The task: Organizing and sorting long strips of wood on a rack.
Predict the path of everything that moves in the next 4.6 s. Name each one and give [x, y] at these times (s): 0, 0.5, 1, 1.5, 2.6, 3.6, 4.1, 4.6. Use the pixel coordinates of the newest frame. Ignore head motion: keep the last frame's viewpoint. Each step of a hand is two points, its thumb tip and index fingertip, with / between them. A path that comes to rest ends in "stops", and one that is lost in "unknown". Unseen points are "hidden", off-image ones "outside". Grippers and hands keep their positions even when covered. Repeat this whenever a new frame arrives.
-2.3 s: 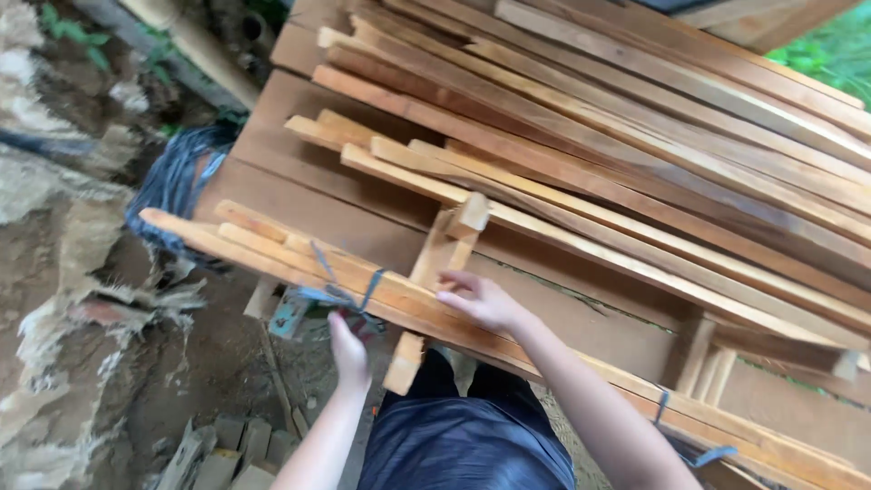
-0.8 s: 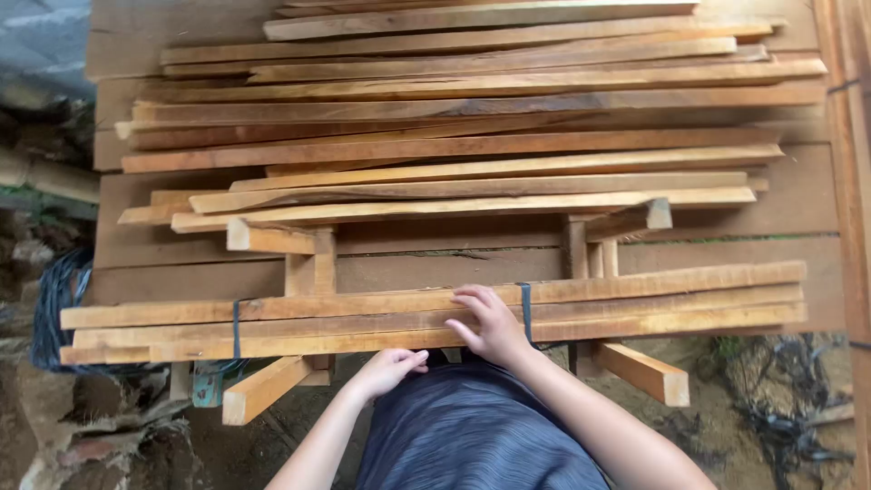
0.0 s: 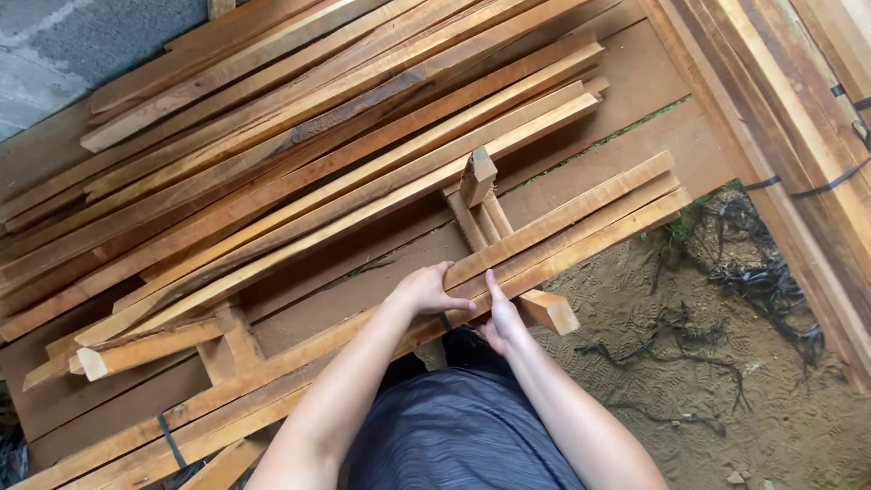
tied bundle of orange-brown wood strips: [381, 338] [381, 337] [368, 347] [353, 364] [337, 364] [364, 368] [362, 372] [372, 364]
left hand: [475, 311]/[453, 269] [466, 332]/[446, 265] [363, 347]/[335, 322] [356, 331]/[352, 334] [368, 388]/[344, 325] [369, 393]/[345, 355] [372, 382]/[355, 350] [486, 287]/[473, 293]
right hand: [488, 262]/[487, 288] [489, 267]/[489, 289] [399, 327]/[405, 298] [353, 337]/[394, 321] [360, 364]/[387, 326] [405, 379]/[390, 333] [415, 362]/[412, 354] [495, 275]/[481, 303]

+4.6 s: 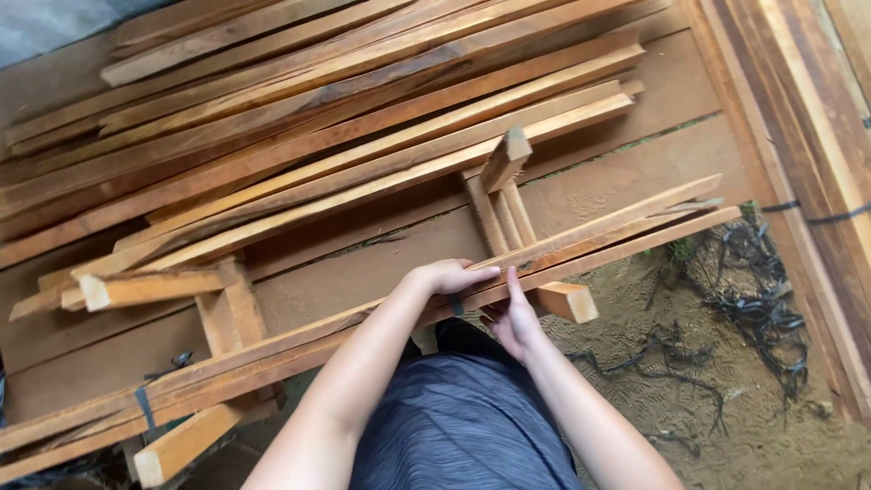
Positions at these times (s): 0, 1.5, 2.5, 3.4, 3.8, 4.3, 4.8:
tied bundle of orange-brown wood strips: [374, 329] [335, 350] [326, 352] [345, 351] stops
left hand: [498, 266]/[480, 274] [279, 377]/[311, 389] [231, 374]/[279, 363] [247, 375]/[291, 362] [243, 375]/[290, 364] [247, 368]/[279, 360] [378, 386]/[376, 382]
right hand: [514, 249]/[491, 281] [313, 371]/[324, 335] [327, 354]/[349, 326] [363, 344]/[385, 321] [356, 345]/[380, 326] [361, 361]/[356, 300] [389, 349]/[383, 335]

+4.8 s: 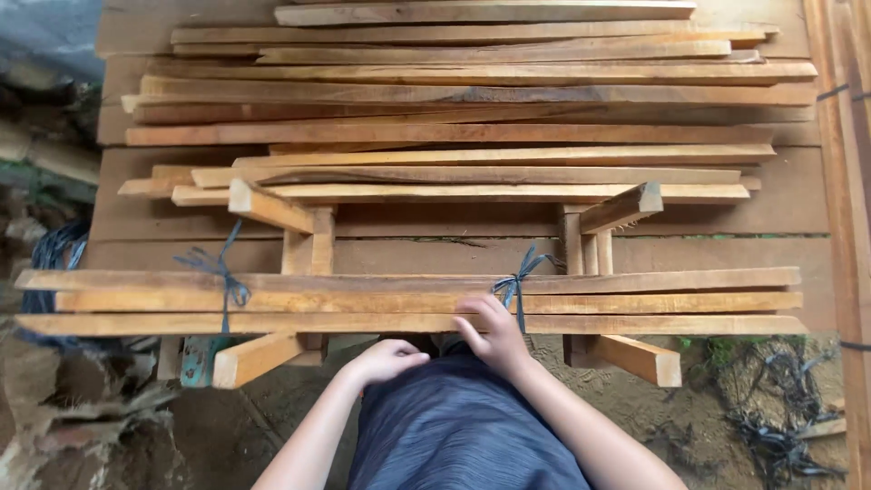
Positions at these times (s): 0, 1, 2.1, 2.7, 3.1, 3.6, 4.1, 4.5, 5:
tied bundle of orange-brown wood strips: [415, 304] [438, 301] [374, 300] [373, 307] [395, 309] [404, 306] [408, 303] [421, 306] [576, 364]
left hand: [429, 355]/[421, 353] [519, 329]/[529, 265] [303, 291]/[330, 298] [309, 286]/[329, 311] [318, 289]/[335, 311] [320, 308]/[347, 307] [321, 305]/[343, 303] [313, 311]/[345, 300] [454, 315]/[472, 307]
right hand: [456, 322]/[456, 307] [581, 285]/[562, 288] [345, 291]/[381, 287] [364, 294]/[381, 276] [459, 314]/[484, 290] [460, 315]/[488, 294] [460, 312]/[491, 290] [505, 329]/[540, 278] [702, 445]/[742, 406]

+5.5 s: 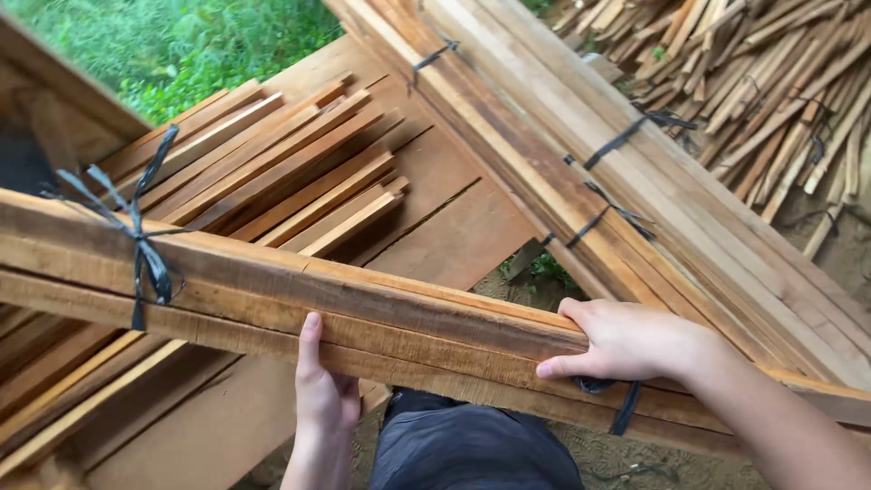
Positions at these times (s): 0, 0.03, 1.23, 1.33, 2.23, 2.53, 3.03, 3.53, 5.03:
tied bundle of orange-brown wood strips: [415, 338] [422, 327] [417, 147] [417, 154] [442, 158] [446, 161] [443, 150] [445, 150] [471, 149]
left hand: [309, 324]/[333, 313] [319, 307]/[340, 299] [365, 43]/[363, 88] [372, 48]/[364, 92] [438, 165]/[461, 187] [443, 157]/[461, 179] [453, 158]/[463, 179] [457, 146]/[463, 166] [499, 169]/[482, 177]
right hand: [543, 375]/[579, 341] [548, 363]/[582, 333] [481, 157]/[501, 180] [481, 164]/[499, 187] [476, 209]/[507, 149] [480, 207]/[510, 148] [480, 195]/[511, 136] [476, 190]/[509, 133] [498, 193]/[527, 141]

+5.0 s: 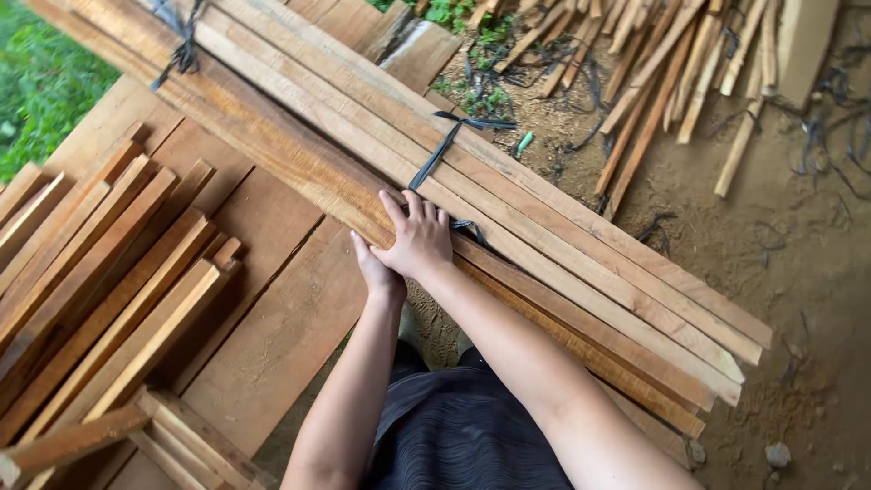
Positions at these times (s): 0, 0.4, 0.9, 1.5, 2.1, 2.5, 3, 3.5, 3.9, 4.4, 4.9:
tied bundle of orange-brown wood strips: [351, 197] [354, 203] [387, 187] [387, 187] [387, 187] [387, 187] [387, 187] hidden hidden hidden hidden
single pale yellow wood strip: [48, 415] [48, 415] [48, 415] [48, 415] [48, 415] [48, 415] [48, 415] [48, 415] [93, 486] [107, 486] outside
left hand: [371, 222]/[370, 222] [370, 236]/[343, 229] [260, 355]/[215, 349] outside outside outside outside outside outside outside outside
right hand: [374, 250]/[383, 190] [380, 245]/[374, 208] [268, 361]/[251, 330] outside/[136, 470] outside outside outside/[173, 475] [232, 452]/[194, 439] [184, 449]/[177, 424] [186, 449]/[191, 419] outside

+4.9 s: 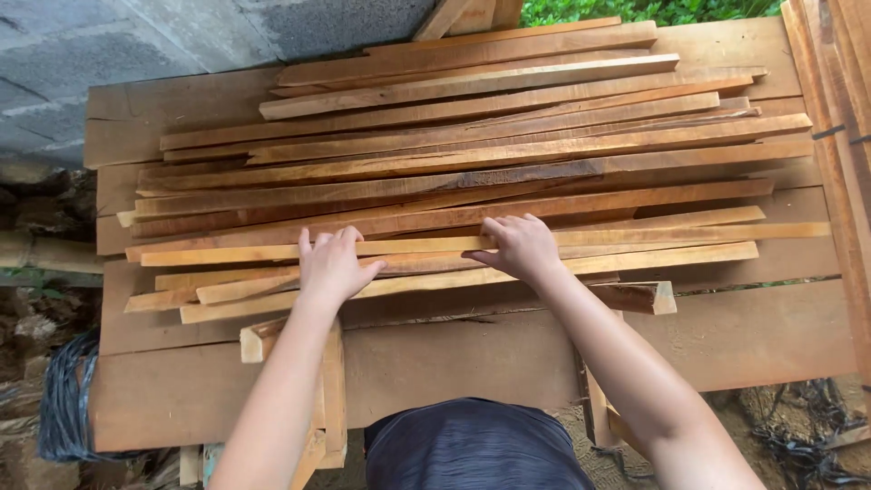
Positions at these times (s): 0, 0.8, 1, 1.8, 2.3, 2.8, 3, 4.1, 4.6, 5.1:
single pale yellow wood strip: [476, 244] [441, 367] [452, 356] [443, 328] [449, 392] [452, 403] [455, 405] [446, 408] stops
left hand: [379, 261]/[361, 240] [419, 381]/[402, 369] [414, 371]/[405, 348] [401, 346]/[396, 322] [412, 407]/[399, 386] [415, 415]/[401, 395] [415, 418]/[402, 397] [406, 416]/[390, 400] [410, 412]/[405, 397] [412, 381]/[405, 383]
right hand: [472, 254]/[489, 233] [477, 374]/[495, 353] [481, 364]/[496, 342] [468, 338]/[487, 319] [472, 395]/[488, 377] [476, 408]/[491, 390] [476, 412]/[491, 393] [476, 412]/[485, 391] [479, 408]/[491, 391] [476, 383]/[485, 371]

